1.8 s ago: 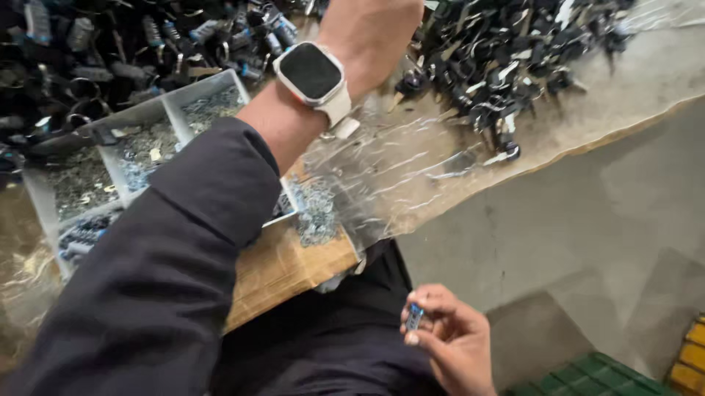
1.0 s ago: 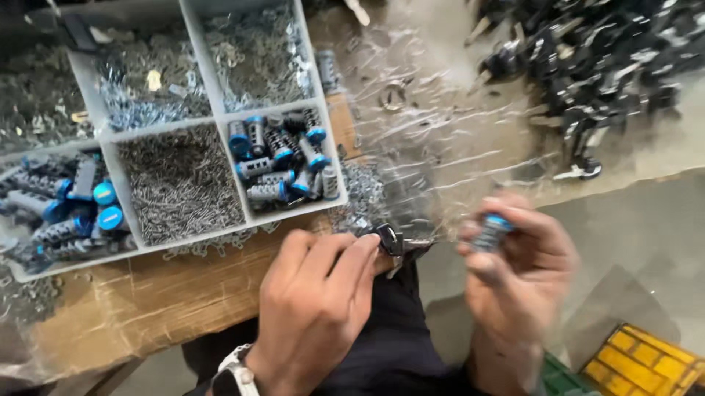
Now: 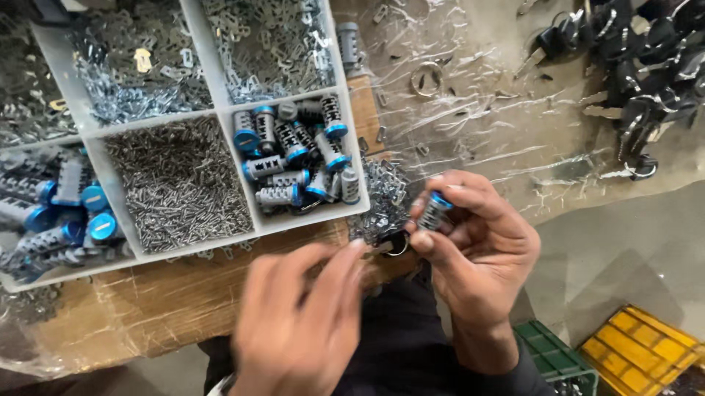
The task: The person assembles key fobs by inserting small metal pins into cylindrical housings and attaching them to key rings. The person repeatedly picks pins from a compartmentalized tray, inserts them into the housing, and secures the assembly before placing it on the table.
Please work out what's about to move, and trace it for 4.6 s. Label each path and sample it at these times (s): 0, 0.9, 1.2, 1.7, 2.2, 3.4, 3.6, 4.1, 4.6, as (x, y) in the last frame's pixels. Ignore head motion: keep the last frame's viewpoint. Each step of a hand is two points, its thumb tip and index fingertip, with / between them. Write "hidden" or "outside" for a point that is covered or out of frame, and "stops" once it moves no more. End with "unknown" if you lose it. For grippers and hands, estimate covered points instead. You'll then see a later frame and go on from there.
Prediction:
grey lock cylinder with blue cap: (434, 212) (381, 362) (376, 360) (336, 336) (301, 363) outside (366, 338) (340, 333) (352, 373)
left hand: (343, 273)/(347, 256) (300, 310)/(279, 271) (321, 307)/(310, 266) (312, 352)/(298, 341) (174, 328)/(117, 305) (324, 375)/(294, 364) (317, 318)/(296, 292) (284, 344)/(277, 340) (353, 354)/(337, 330)
right hand: (420, 238)/(447, 201) (382, 369)/(383, 332) (372, 375)/(377, 331) (334, 362)/(331, 320) (307, 386)/(294, 339) outside/(317, 374) (362, 369)/(360, 323) (343, 361)/(343, 311) (361, 391)/(356, 348)

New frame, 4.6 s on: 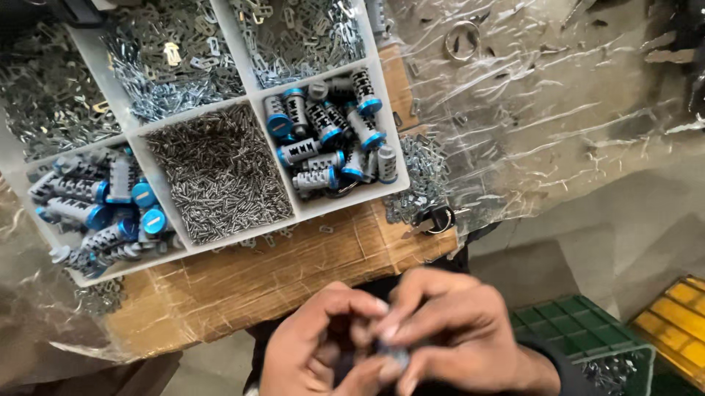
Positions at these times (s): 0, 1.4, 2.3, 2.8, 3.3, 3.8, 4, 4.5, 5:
grey lock cylinder with blue cap: (394, 355) (326, 341) (319, 319) (314, 336) (331, 316) (356, 380) (502, 292) (359, 315) (351, 332)
black-headed keys on a ring: (437, 220) (437, 220) (437, 220) (437, 220) (437, 220) (437, 220) (437, 220) (302, 326) (271, 332)
left hand: (395, 337)/(377, 314) (220, 296)/(156, 266) (303, 348)/(275, 354) (263, 339)/(233, 313) (251, 327)/(233, 331) (371, 384)/(354, 345) (402, 284)/(408, 268) (302, 356)/(263, 347) (315, 357)/(284, 352)
right hand: (405, 373)/(398, 332) (333, 363)/(318, 313) (330, 342)/(316, 298) (330, 363)/(311, 328) (339, 342)/(329, 290) (382, 376)/(361, 340) (509, 309)/(489, 279) (382, 318)/(367, 301) (356, 333)/(354, 300)

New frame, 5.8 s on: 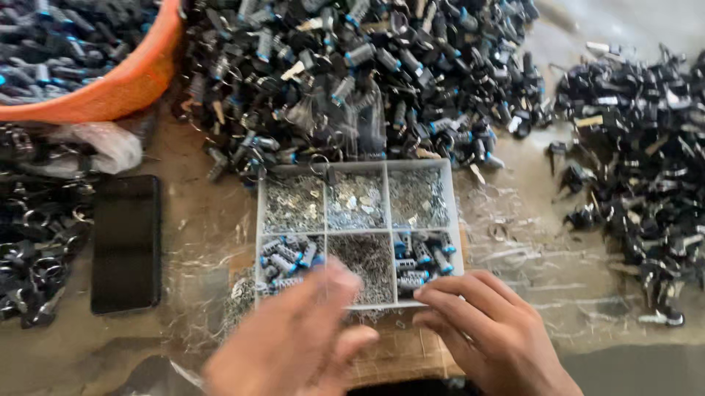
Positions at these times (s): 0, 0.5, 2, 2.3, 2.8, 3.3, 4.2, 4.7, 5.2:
grey lock cylinder with blue cap: hidden hidden (390, 286) (387, 285) (384, 287) (389, 272) (394, 266) (389, 277) (379, 282)
left hand: (345, 321)/(344, 299) (367, 283)/(362, 258) (377, 290)/(370, 282) (372, 293)/(365, 284) (374, 288)/(363, 281) (363, 272)/(352, 267) (369, 276)/(360, 269) (381, 275)/(370, 270) (372, 288)/(362, 280)
right hand: (429, 335)/(427, 310) (439, 292)/(411, 271) (392, 301)/(397, 273) (393, 300)/(395, 272) (388, 304)/(388, 278) (396, 286)/(400, 255) (400, 279)/(404, 247) (397, 287)/(398, 260) (392, 291)/(384, 277)

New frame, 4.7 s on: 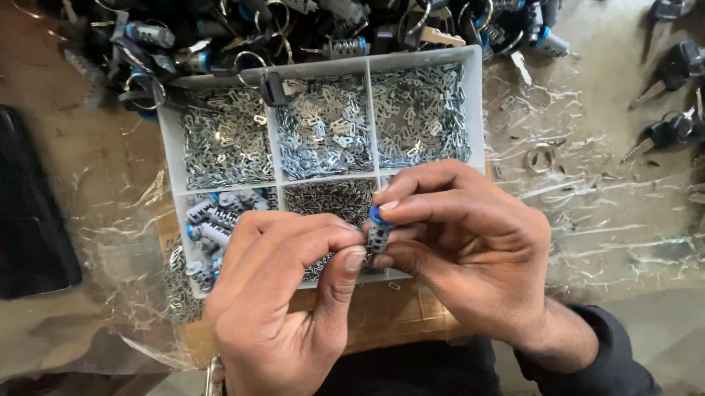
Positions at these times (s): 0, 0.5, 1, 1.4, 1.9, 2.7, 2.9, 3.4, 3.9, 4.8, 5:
grey lock cylinder with blue cap: (378, 231) (363, 241) (386, 213) (381, 229) (383, 226) (378, 237) (381, 239) (379, 253) (566, 339) (585, 353) (663, 343)
black-headed keys on a ring: hidden hidden hidden hidden hidden hidden hidden hidden hidden outside (534, 288)
left hand: (363, 241)/(345, 235) (353, 253)/(336, 246) (352, 227)/(331, 207) (363, 248)/(348, 237) (348, 232)/(336, 219) (356, 248)/(331, 241) (356, 250)/(330, 248) (354, 268)/(319, 259) (573, 247)/(587, 240) (420, 378)/(412, 362) (485, 324)/(492, 303)
right hand: (389, 244)/(391, 210) (382, 249)/(369, 241) (395, 233)/(391, 188) (392, 245)/(396, 207) (390, 247)/(390, 220) (384, 253)/(391, 232) (382, 256)/(393, 233) (372, 262)/(397, 247) (544, 364)/(581, 328) (566, 374)/(603, 339) (623, 371)/(677, 336)

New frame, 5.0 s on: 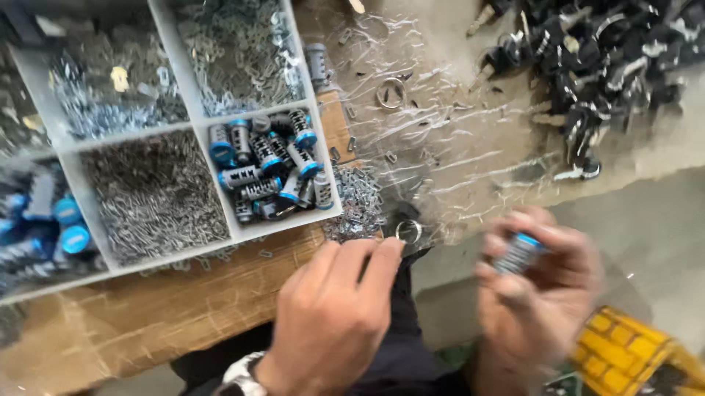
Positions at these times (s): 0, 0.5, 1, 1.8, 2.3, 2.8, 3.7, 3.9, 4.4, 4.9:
grey lock cylinder with blue cap: (518, 255) (432, 300) (288, 361) (273, 367) (266, 357) (254, 373) (265, 370) (275, 390) (310, 350) (300, 389)
black-headed keys on a ring: (407, 228) (381, 235) stops
left hand: (373, 275)/(375, 252) (259, 323)/(269, 303) (112, 330)/(64, 301) (166, 344)/(116, 304) (149, 364)/(130, 365) outside/(244, 381) (157, 333)/(102, 316) (165, 340)/(144, 332) (277, 385)/(270, 376) (293, 367)/(276, 350)
right hand: (491, 289)/(528, 246) (424, 334)/(445, 283) (298, 384)/(288, 346) (275, 389)/(269, 352) (271, 383)/(264, 333) (268, 390)/(253, 353) (274, 395)/(254, 348) outside/(271, 361) (316, 372)/(312, 329) outside/(305, 375)

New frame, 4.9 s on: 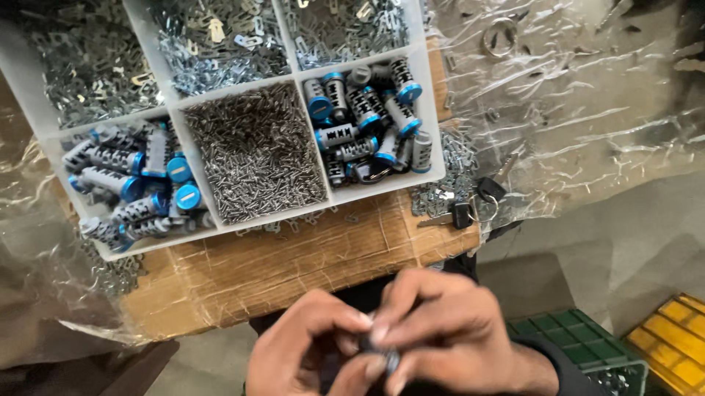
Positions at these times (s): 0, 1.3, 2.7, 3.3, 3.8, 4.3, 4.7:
grey lock cylinder with blue cap: (382, 354) (445, 319) (368, 357) (390, 318) (405, 376) (476, 303) (430, 308)
left hand: (376, 333)/(360, 315) (347, 288)/(349, 275) (359, 342)/(341, 312) (326, 332)/(323, 329) (414, 354)/(402, 316) (394, 279)/(384, 242) (313, 297)/(322, 277)
right hand: (399, 373)/(388, 341) (441, 345)/(447, 298) (388, 373)/(373, 340) (394, 341)/(391, 292) (422, 377)/(411, 346) (484, 338)/(483, 284) (428, 337)/(435, 281)

